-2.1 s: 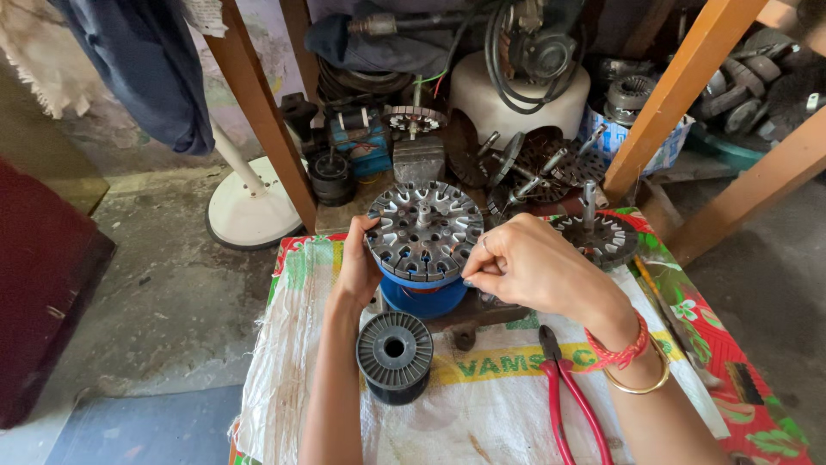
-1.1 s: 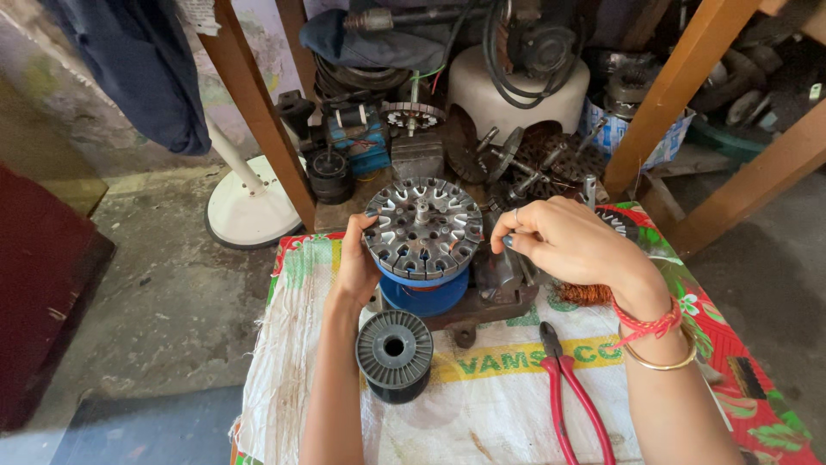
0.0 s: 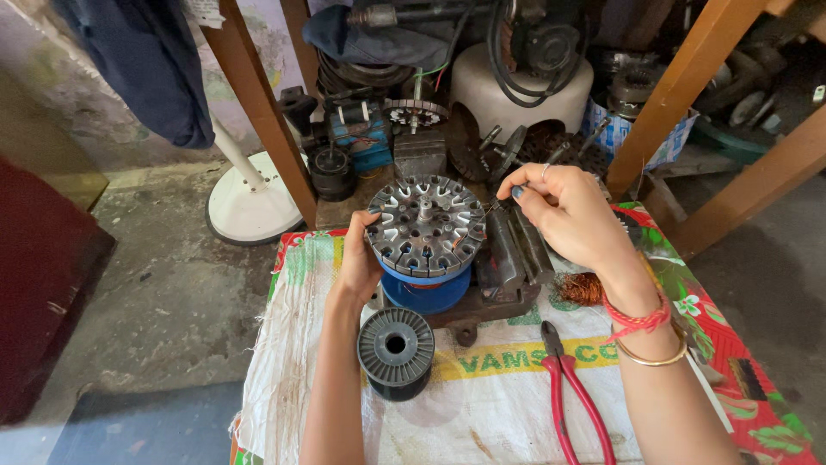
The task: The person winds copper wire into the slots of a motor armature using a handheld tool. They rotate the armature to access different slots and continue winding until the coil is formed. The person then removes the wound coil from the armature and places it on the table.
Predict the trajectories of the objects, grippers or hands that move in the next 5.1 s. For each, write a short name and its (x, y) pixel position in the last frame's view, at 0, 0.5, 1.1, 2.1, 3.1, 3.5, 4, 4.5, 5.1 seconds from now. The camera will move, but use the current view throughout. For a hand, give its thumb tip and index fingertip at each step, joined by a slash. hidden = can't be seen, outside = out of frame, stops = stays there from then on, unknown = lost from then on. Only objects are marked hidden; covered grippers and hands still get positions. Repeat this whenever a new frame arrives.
slotted metal motor armature: (425, 226) (416, 207) (406, 214) (376, 218) (369, 224) (351, 233) (355, 235) (347, 241) (344, 238)
thin copper wire strand: (485, 213) (489, 182) (430, 228) (410, 264) (416, 216) (398, 223) (363, 246) (355, 266) (353, 280)
left hand: (365, 197)/(399, 200) (353, 191)/(390, 194) (349, 191)/(385, 193) (320, 199)/(354, 200) (317, 207)/(351, 209) (298, 215)/(336, 216) (305, 217)/(338, 218) (297, 224)/(327, 224) (294, 223)/(326, 223)
right hand: (522, 190)/(502, 192) (512, 182)/(497, 145) (449, 229)/(440, 221) (431, 266)/(418, 257) (452, 202)/(438, 200) (429, 206)/(417, 193) (383, 257)/(367, 235) (369, 271)/(364, 260) (365, 288)/(363, 277)

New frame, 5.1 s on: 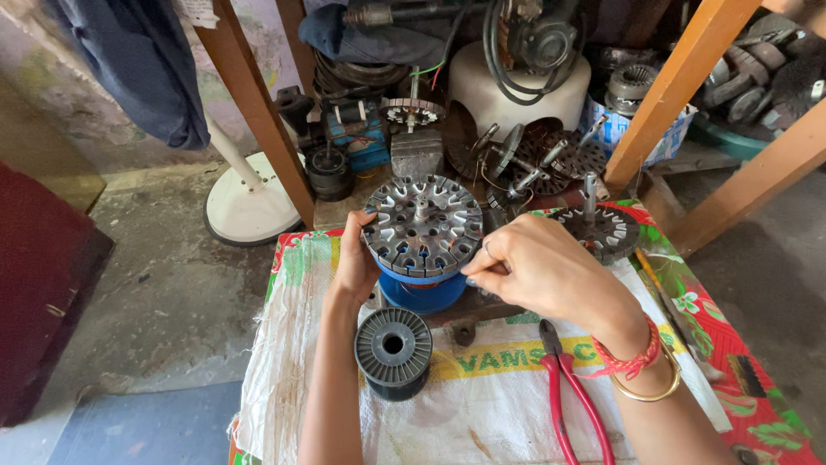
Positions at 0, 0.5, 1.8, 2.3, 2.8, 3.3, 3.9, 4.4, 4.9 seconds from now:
slotted metal motor armature: (422, 225) (406, 229) (366, 235) (337, 278) (230, 273) outside outside outside outside
thin copper wire strand: (457, 270) (459, 268) (400, 241) (368, 285) (236, 300) hidden hidden hidden hidden
left hand: (370, 207)/(401, 209) (353, 212)/(385, 212) (318, 219)/(353, 220) (299, 256)/(335, 256) (161, 232)/(227, 236) outside outside outside outside
right hand: (474, 279)/(467, 267) (491, 263)/(470, 267) (435, 224)/(424, 230) (393, 277)/(376, 257) (256, 314)/(231, 276) unknown

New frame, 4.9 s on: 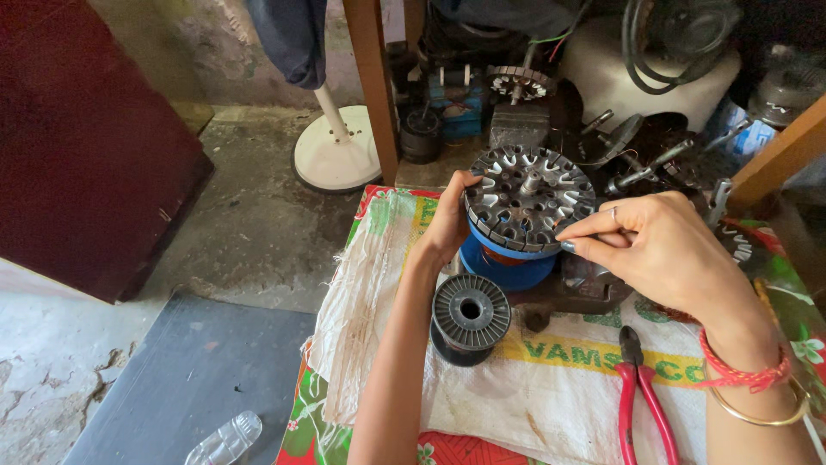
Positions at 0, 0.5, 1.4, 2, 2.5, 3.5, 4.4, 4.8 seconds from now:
slotted metal motor armature: (529, 199) (537, 205) (548, 209) (555, 206) (573, 200) (583, 185) (708, 150) (710, 148)
thin copper wire strand: (554, 234) (573, 242) (606, 269) (651, 229) (669, 227) (692, 183) outside outside
left hand: (474, 168)/(504, 180) (482, 176)/(510, 186) (492, 181)/(519, 192) (498, 178)/(526, 187) (513, 171)/(544, 183) (528, 154)/(560, 168) (658, 123)/(679, 134) (659, 119)/(681, 129)
right hand: (574, 245)/(567, 229) (596, 252)/(592, 237) (627, 277)/(621, 265) (690, 230)/(682, 215) (708, 231)/(694, 218) (785, 156)/(777, 139) outside outside

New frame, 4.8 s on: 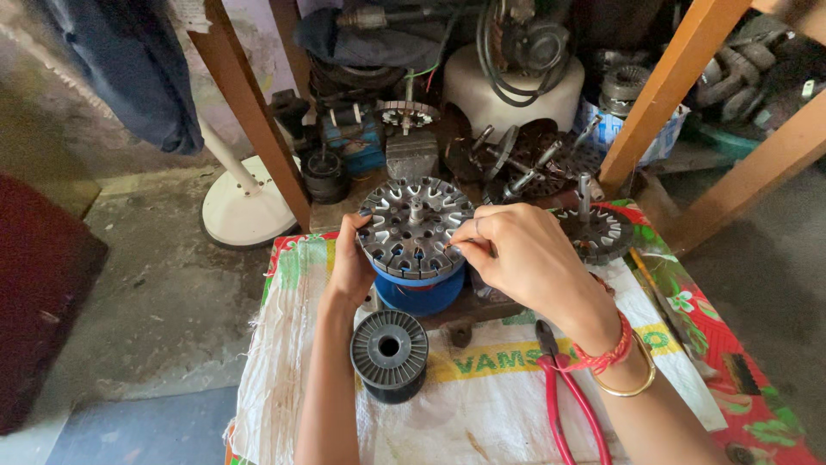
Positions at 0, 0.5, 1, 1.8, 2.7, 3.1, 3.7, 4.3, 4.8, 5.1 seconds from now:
slotted metal motor armature: (416, 227) (417, 229) (434, 253) outside (470, 411) (414, 406) (431, 410) (434, 414) (435, 418) (437, 410)
thin copper wire strand: (447, 245) (452, 266) hidden hidden hidden hidden hidden outside outside outside
left hand: (363, 213)/(394, 213) (365, 216)/(392, 218) (399, 227)/(413, 193) outside/(485, 418) (388, 382)/(414, 327) (338, 394)/(372, 330) (349, 412)/(375, 328) (348, 420)/(371, 333) (349, 424)/(370, 335) (352, 416)/(373, 331)
right hand: (465, 245)/(456, 237) (465, 266)/(459, 258) (467, 235)/(450, 201) outside (539, 417)/(498, 353) (474, 406)/(436, 342) (515, 439)/(483, 375) outside outside outside

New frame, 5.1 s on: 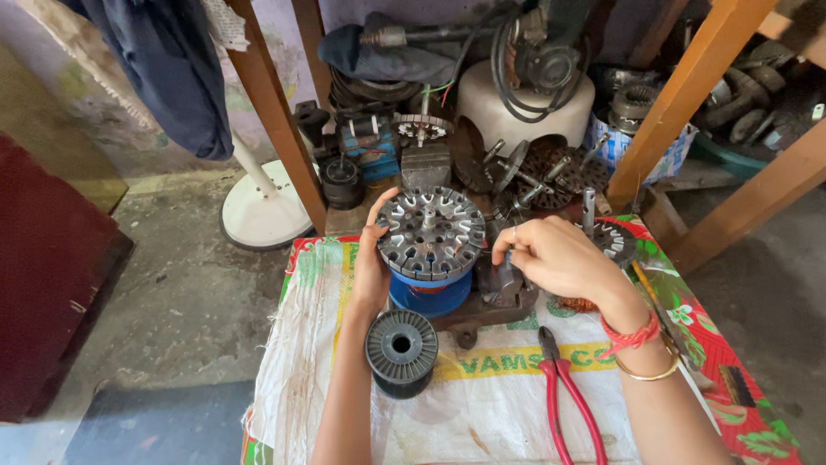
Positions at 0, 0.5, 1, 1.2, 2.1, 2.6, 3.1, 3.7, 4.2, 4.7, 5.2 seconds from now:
thin copper wire strand: (487, 254) (483, 237) (460, 251) (461, 253) (465, 259) (463, 269) (468, 280) (496, 259) (496, 233) (491, 227) (466, 250)
left hand: (383, 227)/(395, 189) (384, 228)/(395, 190) (384, 237)/(400, 192) (391, 235)/(418, 202) (399, 237)/(405, 202) stops
right hand: (519, 259)/(502, 261) (510, 231)/(494, 228) (483, 266)/(455, 242) (479, 258)/(461, 246) (478, 265)/(472, 257) (476, 275)/(471, 266) (481, 285)/(480, 279) (528, 258)/(505, 257) (525, 226)/(511, 228) (518, 230)/(495, 208) (481, 256)/(470, 238)

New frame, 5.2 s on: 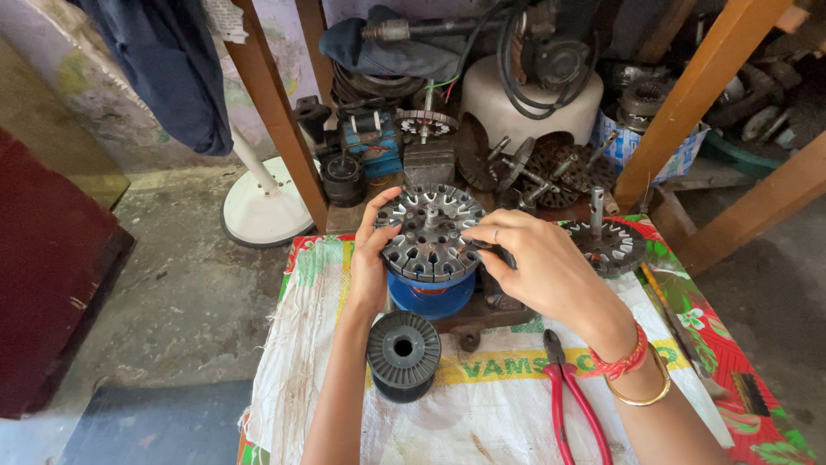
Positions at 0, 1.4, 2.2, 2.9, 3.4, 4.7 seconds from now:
thin copper wire strand: (465, 248) (483, 278) (497, 256) (499, 250) (522, 239) (470, 249)
right hand: (481, 255)/(469, 235) (505, 284)/(493, 275) (528, 260)/(521, 249) (527, 251)/(525, 239) (579, 233)/(570, 227) (483, 260)/(484, 245)

